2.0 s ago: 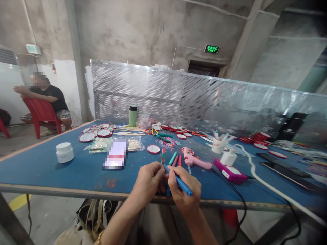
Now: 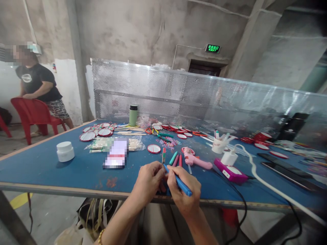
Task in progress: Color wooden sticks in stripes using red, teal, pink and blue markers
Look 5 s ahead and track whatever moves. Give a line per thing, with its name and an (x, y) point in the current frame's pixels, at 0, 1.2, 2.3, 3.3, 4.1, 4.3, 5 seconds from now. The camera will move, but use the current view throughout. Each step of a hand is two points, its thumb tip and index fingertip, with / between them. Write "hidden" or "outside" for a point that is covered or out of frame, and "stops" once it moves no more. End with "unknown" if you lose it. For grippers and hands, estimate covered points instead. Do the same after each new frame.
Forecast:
blue marker: (178, 180) (182, 180) (188, 174) (182, 175) stops
left hand: (165, 169)/(163, 178) (165, 166)/(166, 175) (167, 164)/(168, 171) (165, 167)/(166, 173) stops
right hand: (172, 172)/(166, 170) (174, 171)/(168, 168) (180, 165)/(174, 163) (176, 166)/(170, 168) stops

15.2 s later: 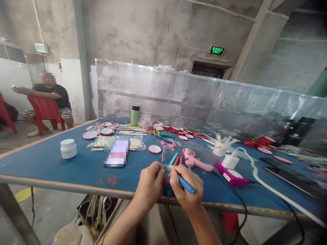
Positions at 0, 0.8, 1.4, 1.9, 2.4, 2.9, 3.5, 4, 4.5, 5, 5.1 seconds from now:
blue marker: (180, 180) (179, 181) (179, 181) (180, 181) (179, 182) (187, 179) (183, 181) stops
right hand: (173, 170)/(168, 170) (172, 172)/(166, 172) (172, 172)/(167, 172) (173, 172)/(167, 172) (173, 172)/(167, 173) (180, 169)/(174, 168) (176, 172)/(172, 169) (174, 173)/(168, 173) stops

